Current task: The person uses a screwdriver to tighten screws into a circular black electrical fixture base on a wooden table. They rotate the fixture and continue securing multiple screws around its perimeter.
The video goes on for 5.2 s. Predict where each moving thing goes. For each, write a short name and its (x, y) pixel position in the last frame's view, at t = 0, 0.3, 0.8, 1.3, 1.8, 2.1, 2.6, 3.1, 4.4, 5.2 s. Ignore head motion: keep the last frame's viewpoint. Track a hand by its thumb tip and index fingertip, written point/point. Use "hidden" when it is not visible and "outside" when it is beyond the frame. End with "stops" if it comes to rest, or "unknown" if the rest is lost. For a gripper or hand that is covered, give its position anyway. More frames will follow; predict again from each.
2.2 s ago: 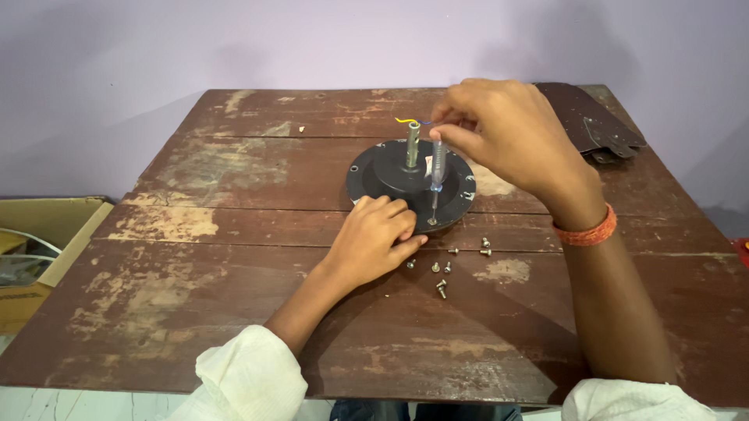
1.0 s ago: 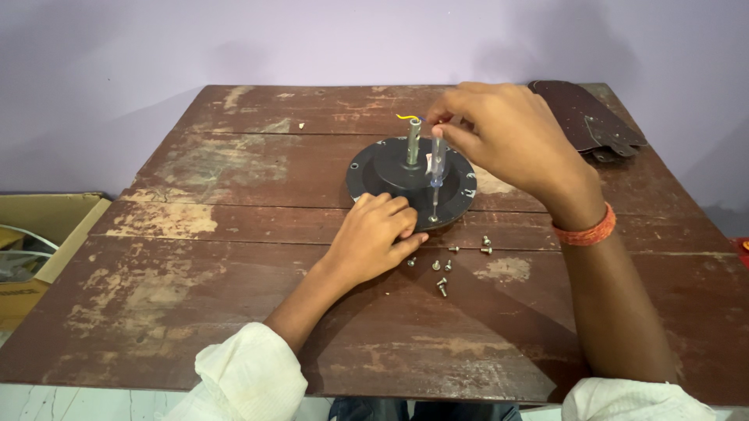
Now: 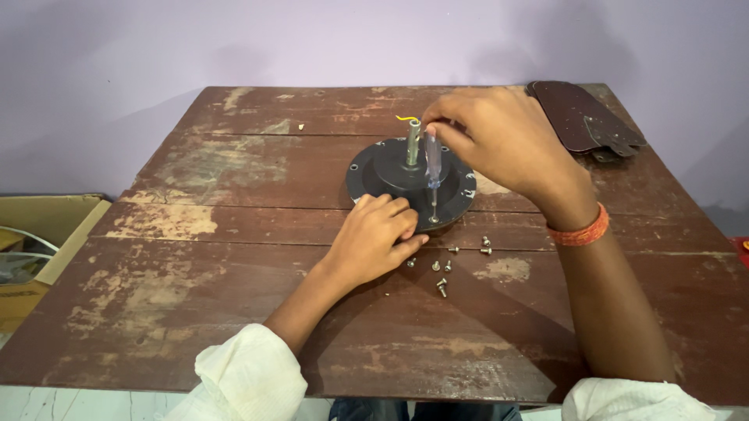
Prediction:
right hand: (431, 127)/(428, 124) (429, 129)/(428, 124) (425, 138)/(429, 129) (426, 133)/(432, 125) (431, 129)/(432, 123) (430, 127)/(438, 118) (435, 127)/(442, 120) (436, 130)/(445, 123) (431, 131)/(450, 127) (437, 132)/(441, 119)

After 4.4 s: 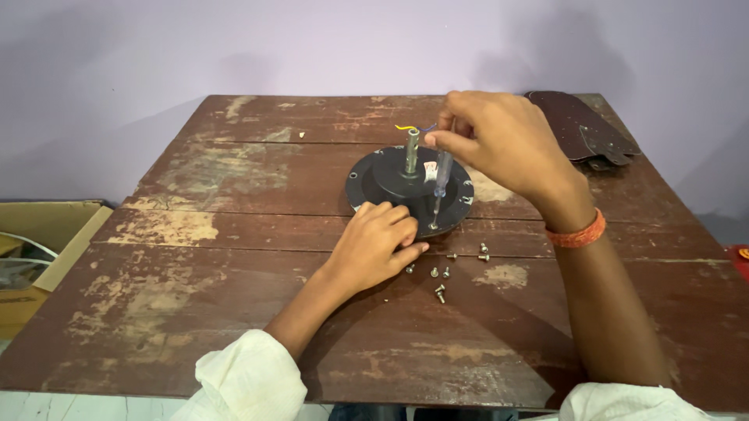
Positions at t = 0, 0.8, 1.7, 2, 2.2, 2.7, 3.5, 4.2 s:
right hand: (431, 139)/(450, 135) (437, 140)/(441, 127) (439, 132)/(449, 128) (442, 133)/(451, 126) (449, 136)/(450, 129) (444, 133)/(447, 130) (431, 136)/(446, 131) (437, 140)/(448, 133)

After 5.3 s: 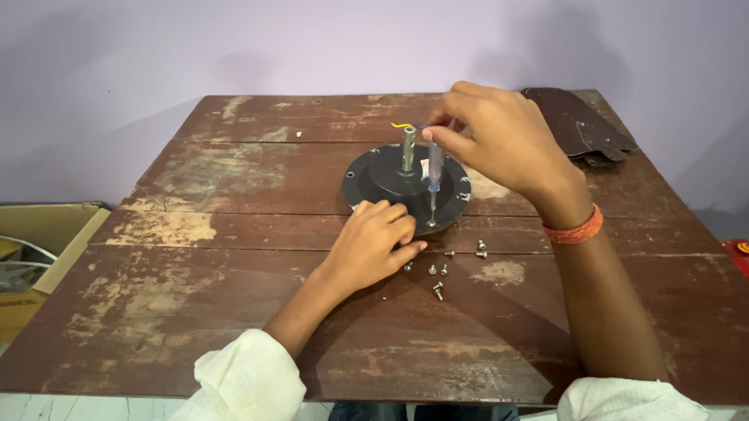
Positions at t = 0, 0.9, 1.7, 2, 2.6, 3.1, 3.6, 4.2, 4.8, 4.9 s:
right hand: (428, 131)/(441, 126) (444, 125)/(445, 123) (434, 132)/(448, 125) (435, 124)/(443, 120) (453, 129)/(443, 124) (438, 130)/(444, 122) (433, 135)/(444, 124) (432, 140)/(439, 133) (438, 130)/(437, 125) (441, 131)/(438, 125)

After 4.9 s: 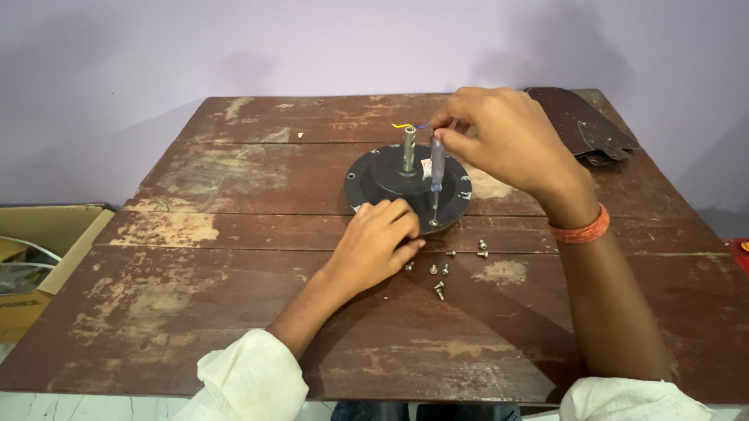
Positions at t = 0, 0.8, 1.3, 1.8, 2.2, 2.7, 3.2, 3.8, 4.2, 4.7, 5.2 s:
clear screwdriver with red cap: (437, 174) (432, 173) (510, 99) hidden hidden hidden hidden hidden hidden hidden hidden
small silver screw: (439, 285) (439, 285) (439, 285) (439, 285) (439, 285) (435, 288) (436, 249) (459, 206) (445, 210) (429, 216) (428, 206)
left hand: (421, 246)/(410, 236) (426, 241)/(405, 227) (398, 214)/(367, 210) (388, 223)/(363, 205) (385, 218)/(360, 194) (401, 249)/(400, 198) (384, 238)/(392, 225) (411, 249)/(408, 224) (373, 233)/(377, 217) (395, 230)/(397, 224) (387, 229)/(392, 213)
right hand: (442, 132)/(439, 126) (423, 142)/(450, 137) (546, 13)/(527, 22) (426, 224)/(423, 224) (448, 289)/(437, 278) (445, 291)/(438, 284) (447, 252)/(440, 248) (468, 202)/(463, 200) (451, 206)/(450, 207) (438, 213)/(437, 214) (443, 200)/(440, 202)

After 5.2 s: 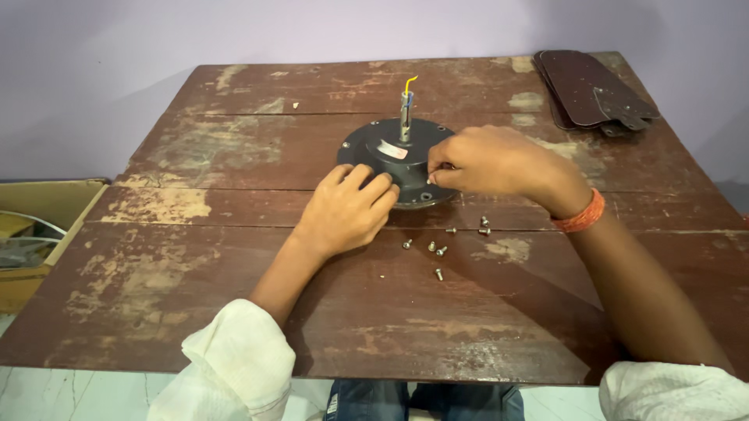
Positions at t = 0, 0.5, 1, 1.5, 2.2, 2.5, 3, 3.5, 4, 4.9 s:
small silver screw: (429, 181) hidden hidden hidden (495, 214) (488, 217) stops
small silver screw: (431, 247) (431, 247) (431, 247) (431, 247) (431, 247) (431, 247) (431, 247) (436, 220) (417, 191) (421, 195)
left hand: (387, 207)/(391, 189) (378, 214)/(389, 177) (381, 199)/(392, 178) (379, 195)/(381, 182) (354, 201)/(358, 182) (368, 207)/(365, 188) (392, 212)/(383, 195) stops
right hand: (445, 175)/(442, 177) (463, 221)/(477, 216) (433, 207)/(434, 175) (429, 198)/(432, 181) (499, 220)/(497, 206) (492, 200)/(487, 196) (472, 207)/(478, 205) (440, 221)/(437, 216) (421, 188)/(420, 178) (468, 245)/(469, 231)

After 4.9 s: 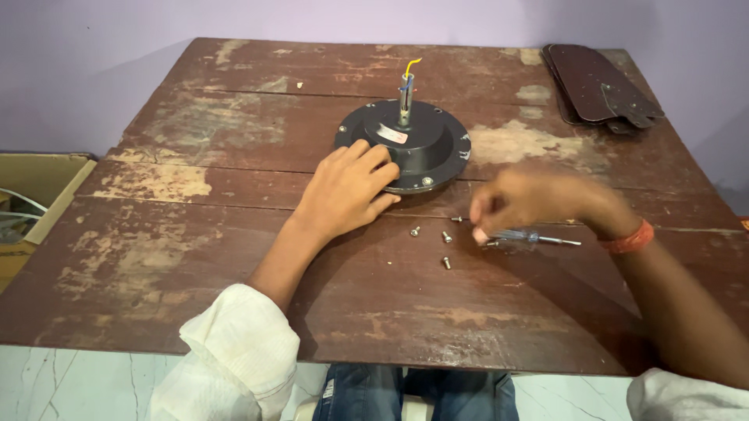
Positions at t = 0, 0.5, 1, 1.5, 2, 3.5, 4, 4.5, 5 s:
clear screwdriver with red cap: (524, 236) (509, 218) (446, 118) (439, 119) (438, 124) (440, 123) (437, 127) (438, 121) (443, 122)
left hand: (396, 201)/(389, 179) (395, 203)/(389, 181) (394, 205)/(390, 183) (394, 205)/(390, 182) (392, 204)/(392, 180) (416, 211)/(422, 165) (434, 165)/(426, 147) (443, 143)/(437, 119) (428, 152)/(432, 145)
right hand: (470, 236)/(470, 222) (485, 198)/(470, 186) (445, 105)/(437, 88) (443, 111)/(432, 90) (450, 114)/(434, 93) (416, 97)/(461, 82) (428, 86)/(437, 83) (438, 86)/(448, 79) (457, 95)/(452, 78)

